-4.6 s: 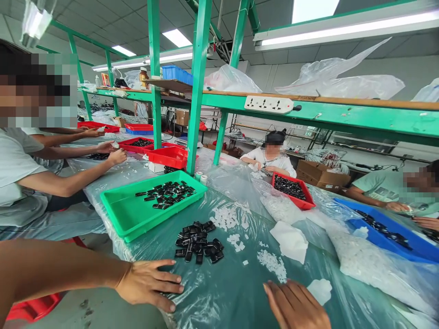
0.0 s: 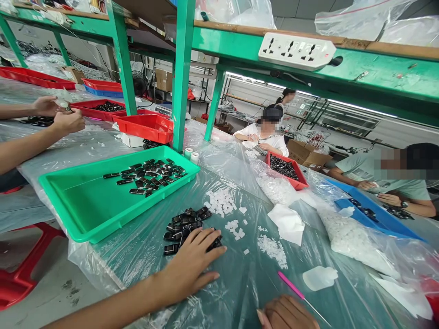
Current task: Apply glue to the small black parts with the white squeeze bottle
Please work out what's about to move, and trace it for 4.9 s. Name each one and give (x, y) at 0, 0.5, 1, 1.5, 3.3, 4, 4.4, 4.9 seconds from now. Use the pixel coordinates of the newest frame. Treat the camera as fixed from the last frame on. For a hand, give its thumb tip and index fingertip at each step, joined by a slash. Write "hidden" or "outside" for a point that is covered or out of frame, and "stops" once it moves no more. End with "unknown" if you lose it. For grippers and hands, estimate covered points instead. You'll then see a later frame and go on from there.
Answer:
small black plastic part: (215, 244) (217, 240) (229, 236) (237, 238) (254, 254) (256, 261) stops
white squeeze bottle: (319, 278) (319, 278) (319, 278) (319, 278) hidden (303, 281) (292, 279) (291, 285)
left hand: (216, 271)/(229, 251) (208, 230)/(215, 225) (227, 251)/(234, 247) (238, 244)/(246, 247) (262, 263)/(265, 260) (262, 271)/(267, 261) (261, 273)/(267, 264) (261, 273)/(268, 267)

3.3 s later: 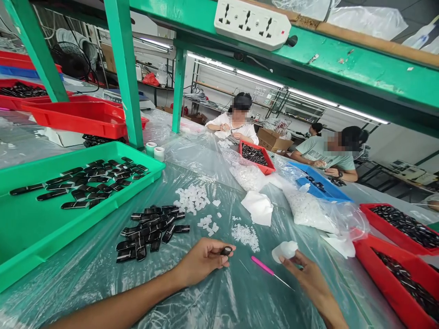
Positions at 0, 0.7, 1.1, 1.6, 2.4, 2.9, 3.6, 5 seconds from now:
small black plastic part: (226, 251) (228, 257) (228, 260) (227, 261) (227, 262) (225, 263) (228, 263) (228, 264)
white squeeze bottle: hidden (272, 264) (262, 265) (262, 272) (262, 274) stops
left hand: (233, 260)/(237, 254) (234, 267)/(239, 254) (233, 270)/(238, 257) (233, 270)/(239, 261) (233, 271)/(241, 261) (231, 273)/(231, 267) (232, 270)/(242, 258) (233, 274)/(240, 266)

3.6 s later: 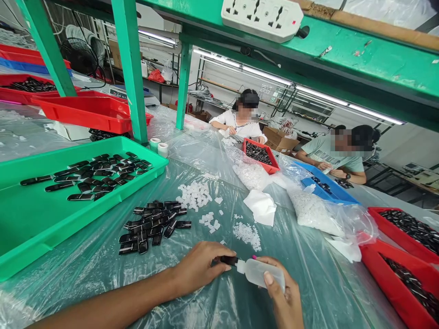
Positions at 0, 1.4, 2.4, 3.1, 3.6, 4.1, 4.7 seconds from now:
left hand: (233, 268)/(243, 257) (233, 272)/(240, 264) (232, 269)/(239, 265) (234, 270)/(237, 262) (235, 270)/(239, 264) (233, 270)/(239, 263) (233, 273)/(239, 267)
right hand: (266, 269)/(259, 263) (265, 275)/(262, 264) (264, 278)/(261, 267) (277, 269)/(261, 259) (263, 278)/(261, 266) stops

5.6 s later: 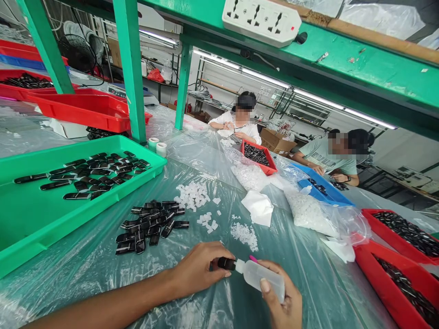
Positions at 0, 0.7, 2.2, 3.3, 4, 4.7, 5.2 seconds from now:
small black plastic part: (226, 263) (226, 261) (226, 261) (226, 264) (226, 265) (229, 273) (228, 272)
white squeeze bottle: (262, 279) (266, 276) (264, 278) hidden (290, 256) stops
pink-handled needle tool: (254, 259) (254, 259) (254, 259) (254, 259) (261, 263) (273, 280) (267, 286)
left hand: (232, 275)/(239, 267) (232, 272)/(239, 263) (231, 269)/(239, 264) (231, 270)/(244, 261) (230, 271)/(243, 267) (231, 277)/(247, 274) (229, 276)/(245, 276)

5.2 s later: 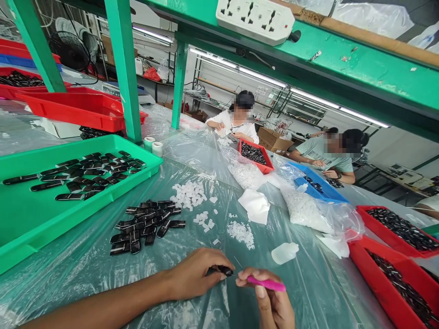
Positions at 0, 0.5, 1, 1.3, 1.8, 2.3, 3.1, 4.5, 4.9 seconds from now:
small black plastic part: (224, 271) (225, 268) (225, 270) (221, 252) (211, 230) (212, 238) (223, 254) (221, 246) (222, 252)
pink-handled needle tool: (259, 282) (260, 299) (280, 282) (265, 256) (262, 262) stops
small white plastic insert: (216, 241) (216, 241) (216, 241) (216, 241) (216, 241) (221, 244) (230, 250) (227, 245) (229, 250)
left hand: (225, 274)/(240, 274) (226, 274)/(239, 273) (226, 276)/(240, 274) (226, 257)/(235, 251) (211, 218)/(220, 226) (210, 218)/(223, 237) (230, 259)/(229, 271) (227, 250)/(232, 256) (230, 255)/(232, 267)
right hand: (262, 287)/(254, 278) (259, 300)/(251, 292) (282, 286)/(279, 277) (266, 262)/(264, 254) (248, 272)/(243, 269) (223, 246)/(211, 240) (234, 254)/(229, 244) (252, 246)/(247, 246) (248, 244)/(244, 244)

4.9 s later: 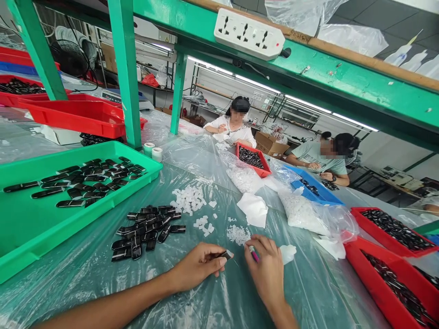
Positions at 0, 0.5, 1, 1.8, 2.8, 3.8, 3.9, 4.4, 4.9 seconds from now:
small black plastic part: (223, 255) (222, 256) (223, 256) (223, 257) (226, 265) (226, 260) (224, 260) (217, 237) (127, 159)
small white plastic insert: (230, 253) (230, 255) (229, 254) (231, 255) (235, 264) (230, 258) (233, 255) (221, 231) hidden
left hand: (231, 258)/(233, 270) (230, 260)/(232, 271) (230, 257)/(232, 269) (230, 261)/(233, 272) (234, 267)/(233, 285) (231, 258)/(231, 277) (228, 248)/(232, 271) (222, 236)/(227, 235) (148, 165)/(139, 147)
right hand: (248, 247)/(244, 247) (236, 256)/(233, 257) (236, 254)/(234, 258) (240, 264)/(238, 270) (237, 262)/(233, 259) (234, 255)/(229, 257) (239, 250)/(232, 250) (242, 255)/(239, 247) (242, 266)/(235, 257)

